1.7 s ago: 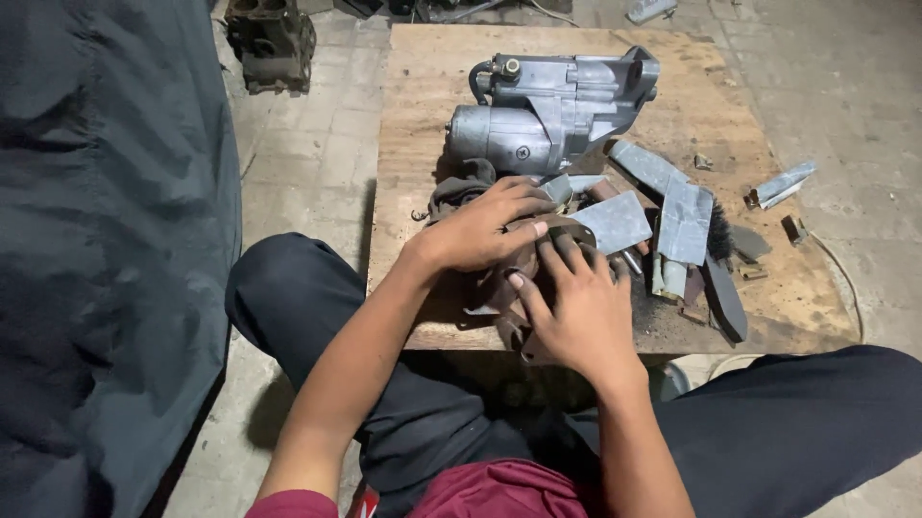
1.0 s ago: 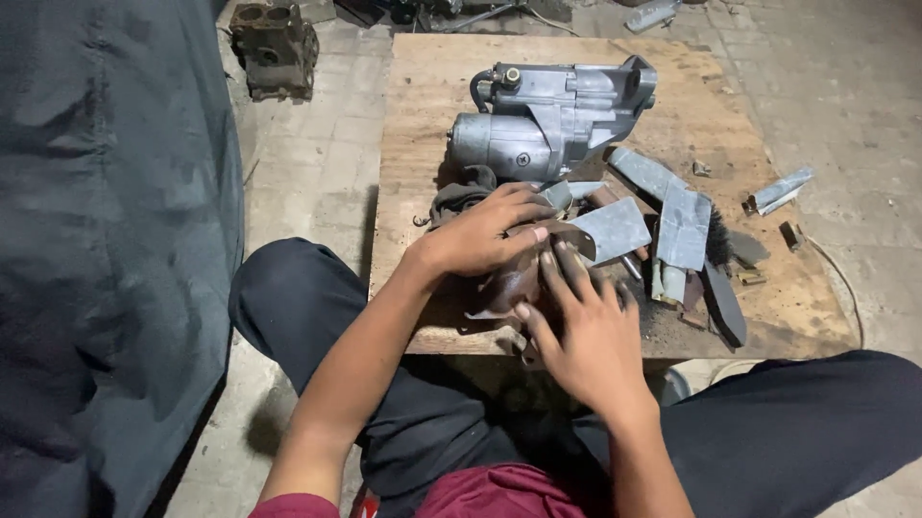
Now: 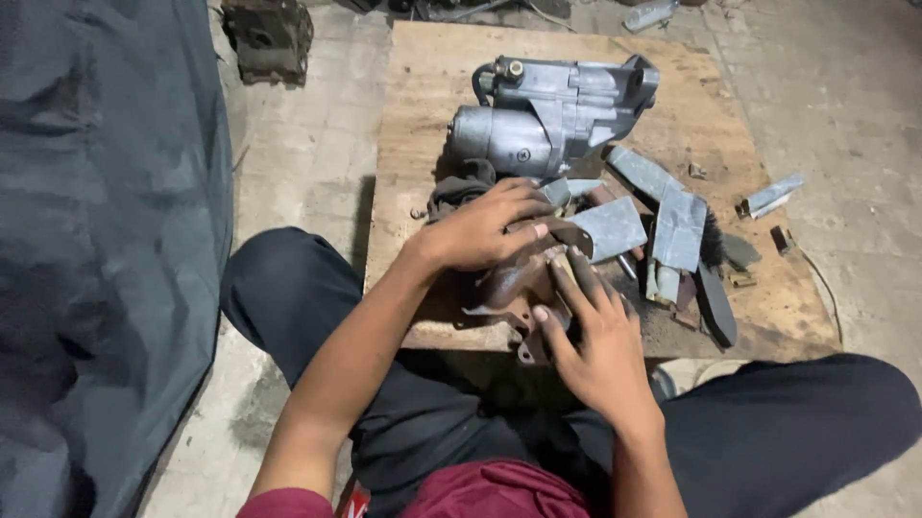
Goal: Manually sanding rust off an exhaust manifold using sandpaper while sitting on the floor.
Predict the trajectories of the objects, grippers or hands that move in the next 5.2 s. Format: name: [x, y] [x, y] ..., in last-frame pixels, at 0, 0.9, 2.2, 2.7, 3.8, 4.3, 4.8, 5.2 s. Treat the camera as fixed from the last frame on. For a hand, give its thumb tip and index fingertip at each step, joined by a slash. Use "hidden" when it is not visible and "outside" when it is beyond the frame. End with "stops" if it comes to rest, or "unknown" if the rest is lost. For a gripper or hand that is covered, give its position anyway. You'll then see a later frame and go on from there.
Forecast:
yellow sandpaper piece: [569, 276] [569, 302] [570, 303] [568, 303] [576, 309] stops
left hand: [538, 232]/[546, 210] [541, 232]/[548, 209] [542, 233]/[548, 209] [541, 235]/[547, 212] [503, 474]/[501, 481] unknown
right hand: [538, 319]/[556, 265] [539, 350]/[561, 291] [538, 348]/[559, 286] [540, 348]/[559, 290] [546, 357]/[565, 298] stops

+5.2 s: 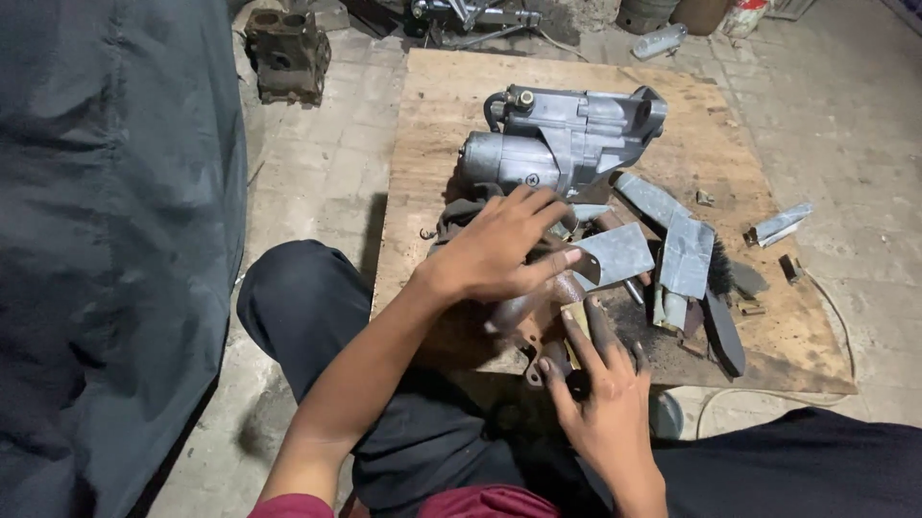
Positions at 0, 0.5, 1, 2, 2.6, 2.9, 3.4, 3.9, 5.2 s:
yellow sandpaper piece: [576, 325] [575, 325] [569, 326] [569, 311] [574, 317] [560, 302] [567, 305] [566, 329] [560, 288]
left hand: [574, 260]/[566, 218] [548, 261]/[556, 232] stops
right hand: [545, 370]/[566, 315] [541, 369]/[566, 310] [544, 366]/[566, 308] [547, 347]/[560, 296] [574, 352]/[567, 307] [566, 320]/[558, 284] [563, 327]/[568, 288] [543, 347]/[575, 292] [538, 317]/[555, 274]

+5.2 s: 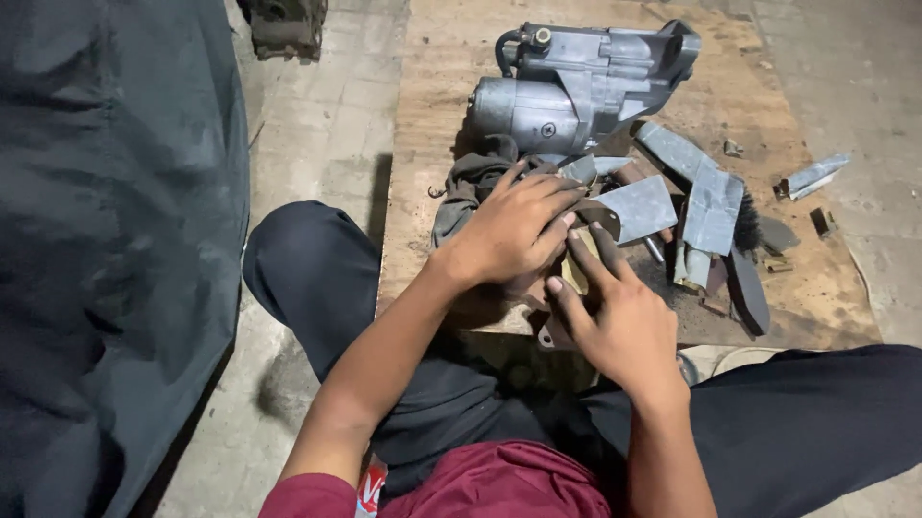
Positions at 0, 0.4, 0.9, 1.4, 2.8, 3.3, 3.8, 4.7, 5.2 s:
yellow sandpaper piece: [579, 259] [588, 296] [590, 302] [596, 306] [580, 286] [578, 290] [581, 302] [581, 255] [570, 250]
right hand: [555, 291]/[573, 244] [568, 322]/[584, 270] [566, 330]/[586, 272] [573, 328]/[597, 270] [588, 295]/[580, 258] [584, 302]/[573, 271] [588, 321]/[584, 279] [589, 276]/[593, 238] [578, 263]/[582, 227]

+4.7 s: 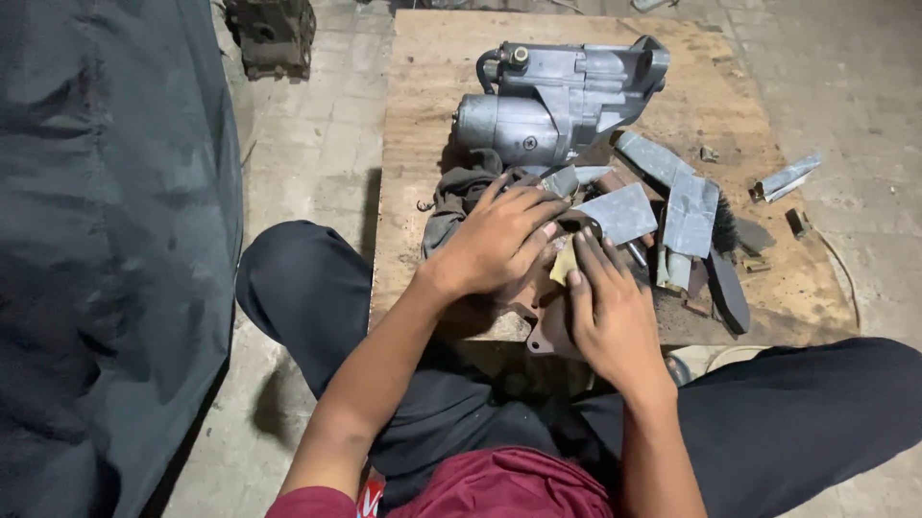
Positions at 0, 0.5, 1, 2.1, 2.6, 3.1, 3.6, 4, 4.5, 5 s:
yellow sandpaper piece: [566, 260] [555, 255] [552, 270] [552, 274] [552, 306] [573, 315] [579, 330] [562, 284] [570, 276] [577, 281]
right hand: [574, 280]/[577, 244] [564, 268]/[566, 233] [557, 283]/[561, 244] [560, 293]/[567, 243] [563, 327]/[570, 269] [565, 340]/[601, 283] [548, 356]/[604, 294] [539, 316]/[585, 260] [557, 295]/[593, 256] [530, 340]/[580, 284]

